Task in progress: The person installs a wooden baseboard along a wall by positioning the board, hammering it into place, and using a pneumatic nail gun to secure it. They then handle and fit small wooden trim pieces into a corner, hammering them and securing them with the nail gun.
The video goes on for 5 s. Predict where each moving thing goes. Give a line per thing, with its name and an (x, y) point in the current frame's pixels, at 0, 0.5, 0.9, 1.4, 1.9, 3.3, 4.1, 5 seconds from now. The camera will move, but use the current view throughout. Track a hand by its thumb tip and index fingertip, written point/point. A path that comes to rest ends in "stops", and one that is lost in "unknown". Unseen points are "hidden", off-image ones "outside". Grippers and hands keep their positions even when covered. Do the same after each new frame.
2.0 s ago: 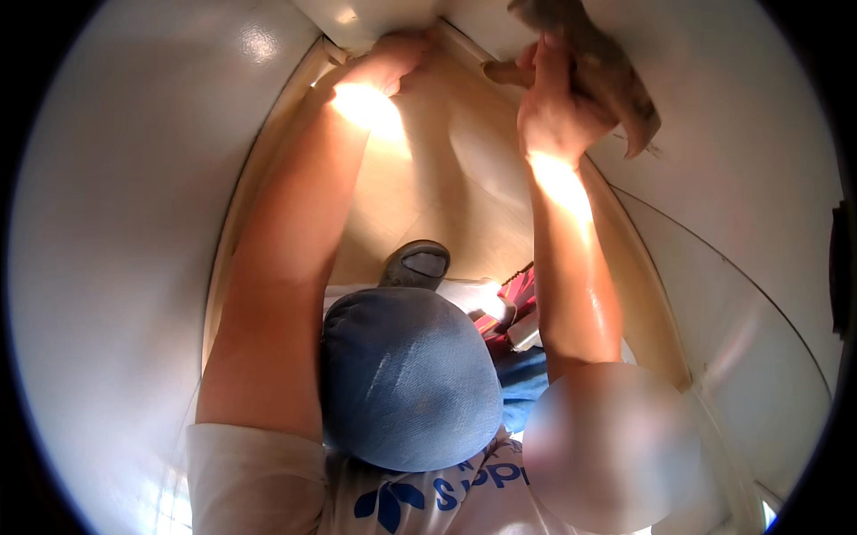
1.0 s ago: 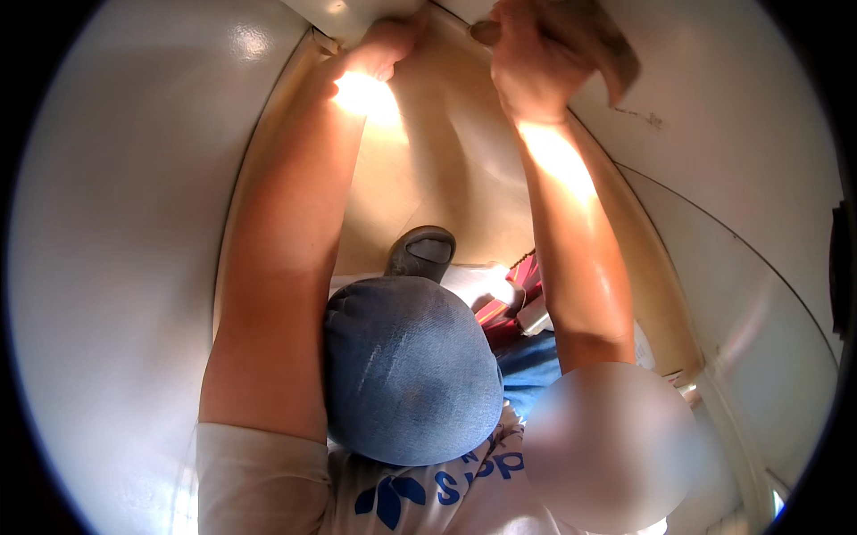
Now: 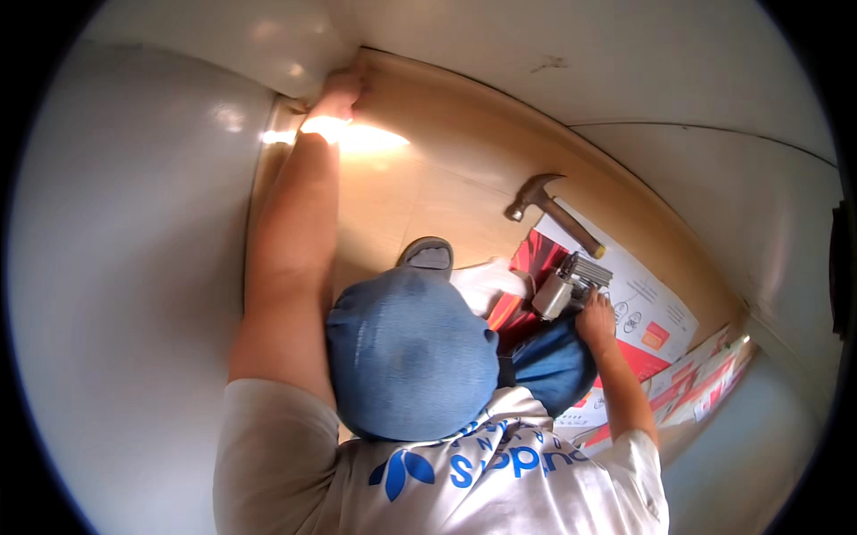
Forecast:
silver pneumatic nail gun: (568, 285) (564, 283) (425, 151) (393, 120) (419, 128) (466, 141) (594, 200) (582, 188)
left hand: (357, 65)/(364, 77) (354, 63)/(359, 73) (355, 59)/(364, 76) (354, 65)/(359, 74) (359, 67)/(363, 82) (342, 75)/(348, 82) (530, 140)/(542, 120) (544, 136)/(559, 125)
right hand: (586, 307)/(594, 283) (569, 307)/(575, 288) (460, 200)/(455, 152) (410, 163)/(410, 127) (422, 182)/(429, 144) (453, 161)/(444, 158) (570, 232)/(573, 198) (557, 209)/(554, 180)

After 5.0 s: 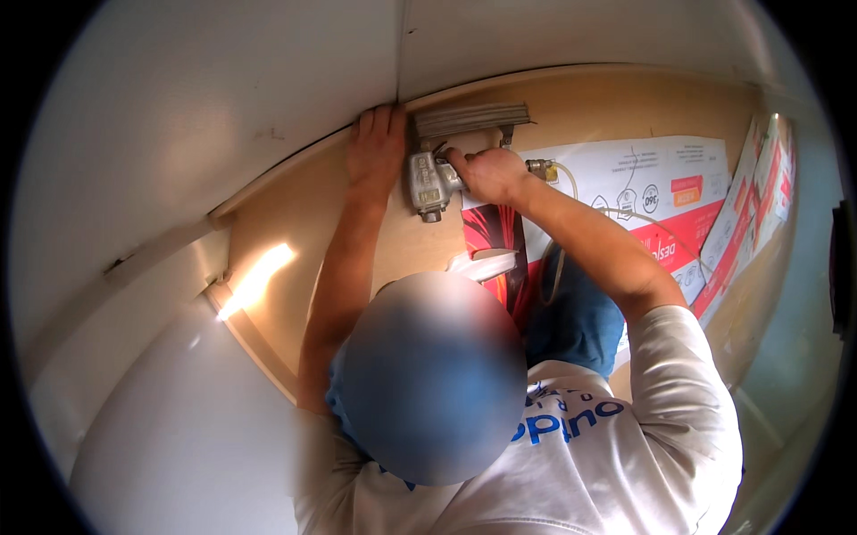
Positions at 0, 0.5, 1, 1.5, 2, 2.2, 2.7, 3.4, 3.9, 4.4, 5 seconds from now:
claw hammer: (471, 203) (471, 203) (471, 203) (466, 179) (474, 165) (476, 165) (476, 157) (464, 173) (465, 183) stops
silver pneumatic nail gun: (453, 160) (586, 142) (603, 116) (608, 129) stops
longer wooden trim piece: hidden hidden (329, 398) (329, 398) (329, 398) (329, 398) (327, 377) (326, 344) (236, 266) (221, 244) hidden
short wooden trim piece: hidden hidden (255, 304) (320, 286) (369, 267) (369, 267) (369, 267) (369, 267) (369, 273) (366, 254) (540, 258)
left hand: (396, 130)/(400, 108) (401, 151)/(407, 126) (313, 290)/(304, 279) (310, 293)/(293, 283) (243, 256)/(226, 249) (249, 259)/(237, 254) (287, 315)/(271, 309) (337, 346)/(303, 345) (249, 264)/(237, 256) (230, 279)/(225, 270) (328, 170)/(311, 154)
right hand: (471, 176)/(449, 150) (585, 176)/(587, 131) (575, 132)/(582, 102) (523, 180)/(512, 153) (511, 172)/(509, 141) (515, 172)/(512, 145) (514, 169)/(511, 146) (495, 176)/(490, 149) (390, 269)/(367, 241) (386, 255)/(376, 237) (528, 267)/(536, 252)

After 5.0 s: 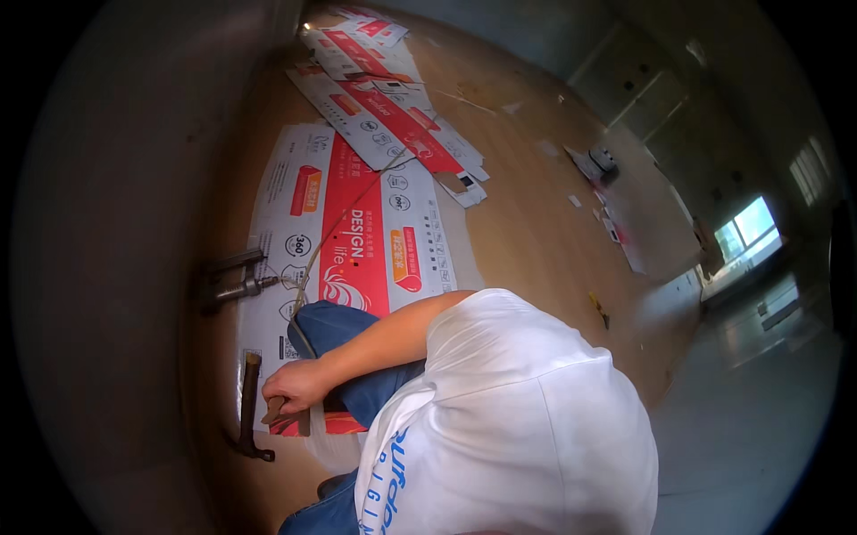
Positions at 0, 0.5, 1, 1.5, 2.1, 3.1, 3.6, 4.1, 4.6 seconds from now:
longer wooden trim piece: hidden hidden hidden (203, 526) (200, 511) (159, 455) (169, 425) (158, 466) (175, 466)
short wooden trim piece: (273, 408) (290, 364) (270, 378) (174, 490) (212, 467) (197, 482) (169, 521) (152, 532) (191, 534)
left hand: (236, 496)/(223, 502) (226, 462)/(207, 463) (253, 513)/(232, 519) (229, 527)/(175, 511) (225, 515)/(165, 492) (221, 518)/(137, 511) (167, 506)/(163, 502) (161, 520)/(152, 506) (183, 518)/(156, 491)
right hand: (287, 411)/(280, 400) (303, 374)/(285, 359) (293, 377)/(268, 380) (193, 479)/(189, 477) (232, 462)/(223, 460) (183, 421)/(172, 450) (189, 400)/(179, 428) (166, 431)/(157, 431) (170, 437)/(163, 442)

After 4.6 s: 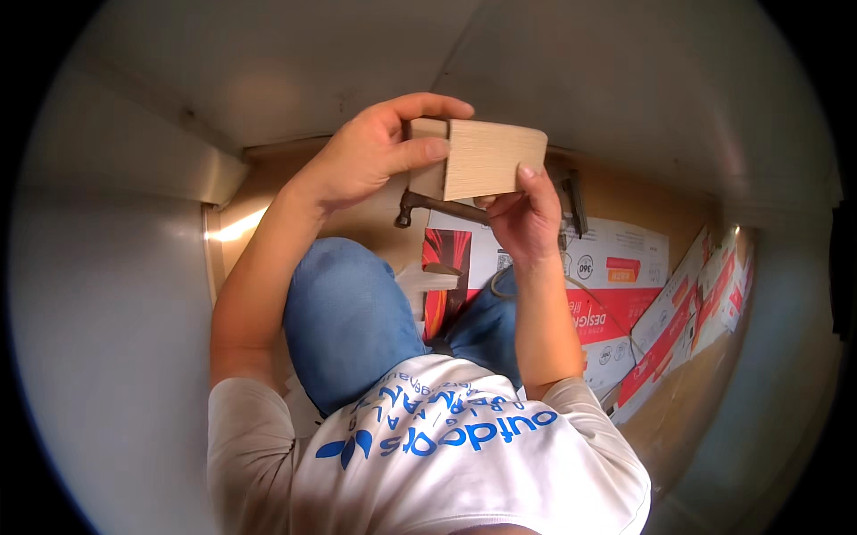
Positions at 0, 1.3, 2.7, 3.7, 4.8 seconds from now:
silver pneumatic nail gun: (569, 201) (569, 201) (569, 201) (569, 201) (554, 192)
longer wooden trim piece: (493, 159) (466, 217) (455, 188) (450, 175) (261, 290)
short wooden trim piece: (427, 154) (469, 274) (486, 189) (472, 167) (288, 269)
left hand: (441, 148)/(460, 117) (449, 273)/(506, 195) (472, 242)/(499, 145) (470, 213)/(487, 130) (312, 302)/(265, 235)
right hand: (520, 163)/(498, 143) (487, 233)/(468, 235) (507, 181)/(507, 150) (496, 154)/(491, 134) (540, 204)/(562, 188)

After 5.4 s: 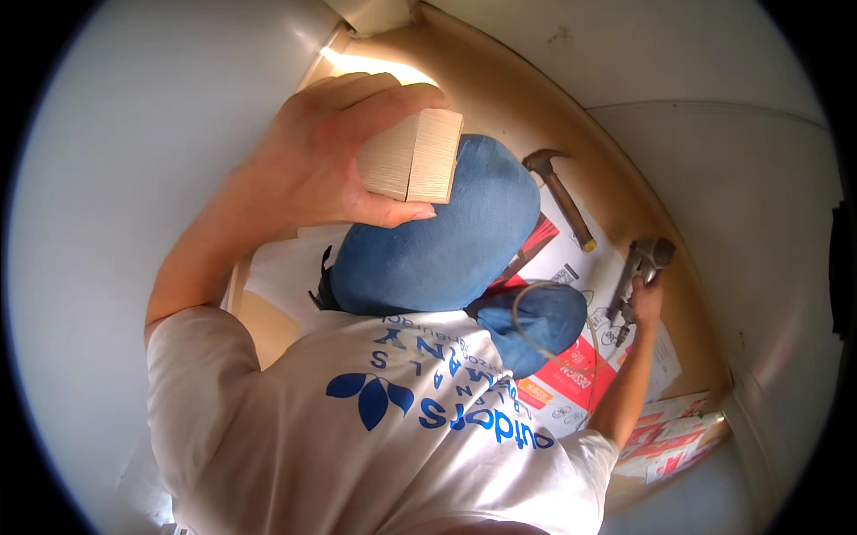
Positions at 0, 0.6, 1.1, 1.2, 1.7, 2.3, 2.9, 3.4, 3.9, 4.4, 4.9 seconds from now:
silver pneumatic nail gun: (640, 272) (611, 305) (598, 318) (588, 326) (485, 350) (508, 353) (630, 287) (476, 160) (471, 181) stops
longer wooden trim piece: (384, 155) (408, 192) (388, 196) (384, 215) (406, 216) (443, 230) (298, 119) (379, 149) (404, 32) (401, 44) (400, 28)
short wooden trim piece: (435, 155) (460, 183) (442, 182) (438, 201) (452, 206) (490, 211) (435, 144) (421, 127) stops
left hand: (411, 194)/(441, 104) (427, 224)/(479, 140) (400, 209)/(461, 145) (388, 229)/(456, 169) (416, 210)/(440, 179) (466, 256)/(513, 174) (290, 76)/(315, 60) (386, 113)/(374, 112) (378, 29)/(371, 42) (392, 54)/(376, 42) (390, 34)/(376, 40)
right hand: (634, 276)/(647, 269) (611, 381)/(617, 295) (622, 380)/(608, 306) (628, 376)/(608, 313) (541, 370)/(506, 345) (569, 379)/(531, 328) (640, 318)/(640, 293) (504, 229)/(516, 202) (497, 233)/(509, 206) (490, 228)/(502, 203) (480, 224)/(493, 199)

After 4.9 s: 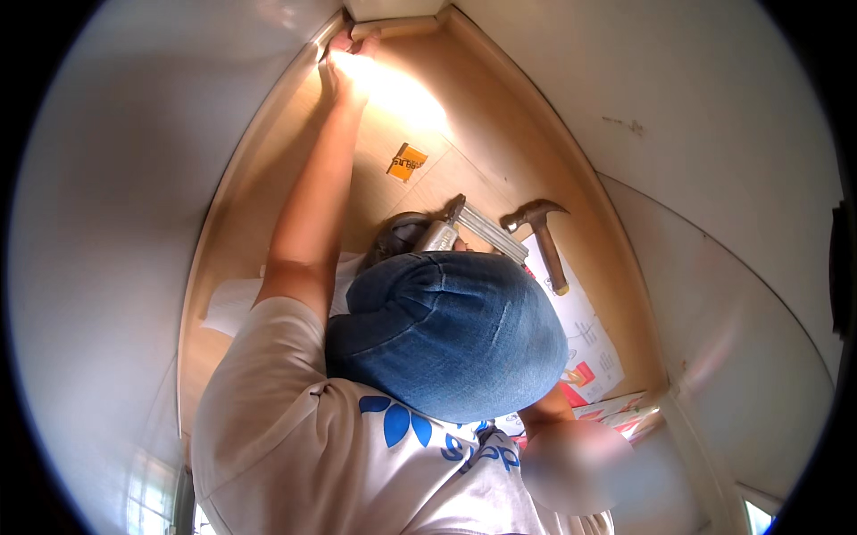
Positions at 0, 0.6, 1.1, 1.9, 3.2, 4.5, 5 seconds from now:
silver pneumatic nail gun: (458, 231) (457, 235) (455, 237) (456, 241) (438, 88) (447, 86) (446, 86)
left hand: (383, 34)/(361, 35) (373, 28)/(359, 42) (365, 29)/(353, 42) (374, 23)/(362, 37) (386, 23)/(372, 35) (376, 24)/(379, 29) (380, 21)/(378, 24)
right hand: (462, 278)/(477, 248) (448, 269)/(459, 240) (446, 272)/(460, 238) (463, 270)/(466, 236) (450, 115)/(445, 88) (458, 86)/(460, 122) (458, 110)/(459, 92)

